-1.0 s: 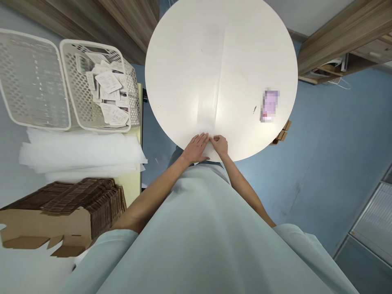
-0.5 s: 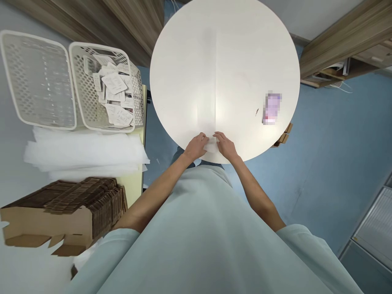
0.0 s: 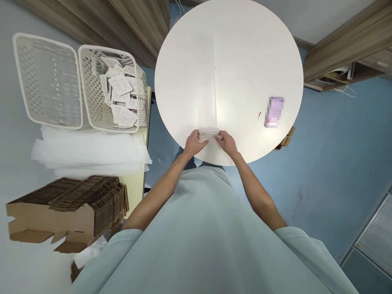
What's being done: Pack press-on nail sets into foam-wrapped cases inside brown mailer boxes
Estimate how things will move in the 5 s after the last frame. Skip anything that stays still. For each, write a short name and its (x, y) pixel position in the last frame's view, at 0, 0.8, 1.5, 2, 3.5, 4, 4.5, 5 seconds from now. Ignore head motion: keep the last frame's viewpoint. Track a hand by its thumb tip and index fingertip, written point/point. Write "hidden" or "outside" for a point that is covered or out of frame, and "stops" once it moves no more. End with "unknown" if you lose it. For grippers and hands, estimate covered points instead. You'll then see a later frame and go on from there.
white foam wrap with nail case: (206, 90) (206, 89) (204, 105) (203, 101) (203, 111) (205, 111) (205, 118) (203, 121)
left hand: (207, 140)/(202, 133) (205, 133)/(210, 123) (206, 145)/(204, 137) (203, 132)/(200, 134) (201, 134)/(200, 138) (202, 132)/(207, 121) (203, 147)/(205, 131) (203, 141)/(202, 137)
right hand: (216, 137)/(215, 135) (213, 131)/(209, 126) (212, 145)/(212, 137) (212, 131)/(213, 131) (214, 133)/(213, 135) (211, 131)/(205, 121) (210, 144)/(207, 131) (210, 141)/(210, 136)

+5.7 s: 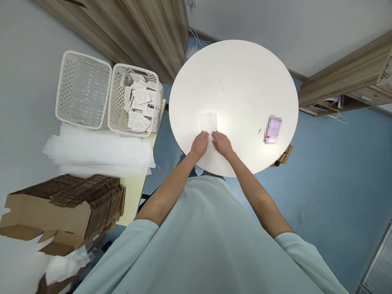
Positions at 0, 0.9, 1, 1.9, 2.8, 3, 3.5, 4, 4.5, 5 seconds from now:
white foam wrap with nail case: (209, 127) (207, 137) (207, 136) (201, 139) (189, 138) stops
brown cardboard mailer box: (46, 220) (46, 220) (46, 220) (46, 220) (46, 220) (46, 220) (46, 220) (50, 221) (47, 223) (31, 233)
left hand: (206, 140)/(209, 133) (205, 144)/(202, 146) (205, 142)/(201, 145) (196, 138)/(195, 134) (170, 160)/(174, 150) (160, 177)/(163, 163) (116, 213)/(120, 195) (83, 229)/(85, 220) (82, 224)/(88, 214) (17, 266)/(27, 249)
right hand: (213, 141)/(210, 134) (214, 142)/(214, 143) (214, 140)/(214, 143) (204, 143)/(207, 144) (195, 151)/(196, 151) (188, 161)/(187, 160) (162, 184)/(163, 178) (122, 220)/(125, 213) (94, 230)/(84, 223) (96, 232)/(95, 222)

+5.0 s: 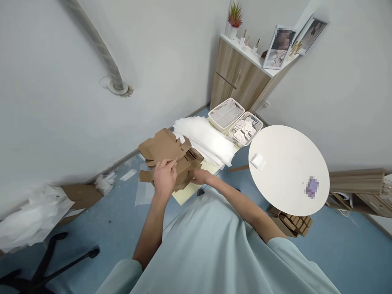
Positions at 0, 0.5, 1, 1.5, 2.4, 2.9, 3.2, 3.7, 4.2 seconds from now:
brown cardboard mailer box: (167, 155) (244, 141) (301, 160) (286, 173) (285, 173) stops
left hand: (174, 164)/(179, 159) (239, 162)/(255, 157) (286, 177)/(294, 179) (272, 183)/(276, 185) (268, 180)/(268, 176) (267, 175)/(267, 171) (266, 172)/(264, 171) (273, 176)/(270, 174) (269, 175)/(266, 174)
right hand: (192, 180)/(190, 174) (270, 153)/(269, 155) (313, 179)/(306, 186) (291, 190)/(288, 194) (282, 181)/(290, 174) (277, 188)/(288, 177) (277, 189)/(287, 178) (275, 188)/(285, 177) (274, 188)/(283, 176)

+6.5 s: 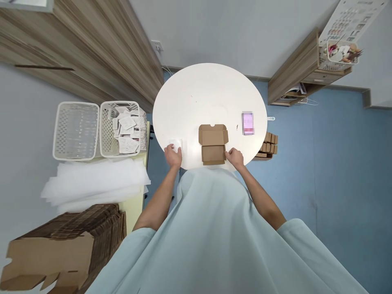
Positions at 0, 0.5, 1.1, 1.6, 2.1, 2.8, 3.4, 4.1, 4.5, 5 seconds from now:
white foam wrap with nail case: (175, 146) (179, 148) (208, 156) (216, 152) (216, 151) (216, 151) (216, 151) (216, 151) hidden hidden
brown cardboard mailer box: (213, 145) (214, 143) (214, 143) (214, 143) (214, 143) (213, 144) (215, 146) (216, 154) stops
left hand: (181, 149)/(175, 145) (178, 150)/(171, 148) (204, 154)/(203, 148) (209, 150)/(207, 148) (209, 152)/(211, 149) unknown
right hand: (226, 152)/(228, 154) (228, 151)/(229, 154) (214, 154)/(218, 151) (221, 150)/(222, 151) (222, 151)/(221, 151) (226, 136)/(229, 133) (224, 140)/(228, 129) (226, 153)/(224, 144) (225, 164)/(225, 150) (224, 165)/(223, 151)

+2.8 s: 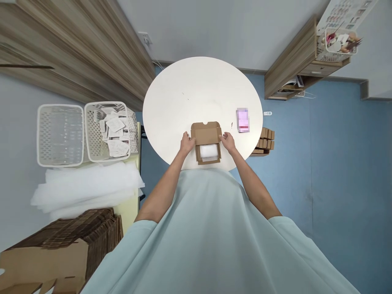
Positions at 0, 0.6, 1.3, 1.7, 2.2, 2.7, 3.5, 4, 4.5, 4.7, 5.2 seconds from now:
brown cardboard mailer box: (207, 144) (208, 146) (209, 154) (209, 156) (210, 155) (209, 154) (207, 151) (208, 153) stops
right hand: (220, 135)/(223, 132) (218, 140)/(222, 128) (221, 153)/(218, 144) (220, 164)/(220, 149) (220, 165)/(218, 151) (219, 158)/(218, 149) (217, 148)/(218, 148) (219, 152)/(219, 148) (220, 154)/(219, 147) (220, 156)/(219, 146) (223, 155)/(219, 150)

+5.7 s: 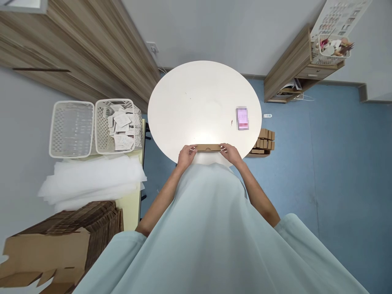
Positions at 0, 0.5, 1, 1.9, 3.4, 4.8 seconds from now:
brown cardboard mailer box: (208, 148) (208, 148) (208, 150) (213, 156) (281, 152) (256, 142)
left hand: (195, 150)/(197, 145) (196, 150)/(196, 145) (197, 151)/(196, 148) (204, 163)/(202, 161) (275, 157)/(268, 155) (252, 145)/(250, 144)
right hand: (221, 151)/(218, 146) (220, 149)/(220, 146) (220, 150)/(220, 149) (225, 162)/(224, 158) (293, 158)/(289, 159) (264, 147)/(262, 145)

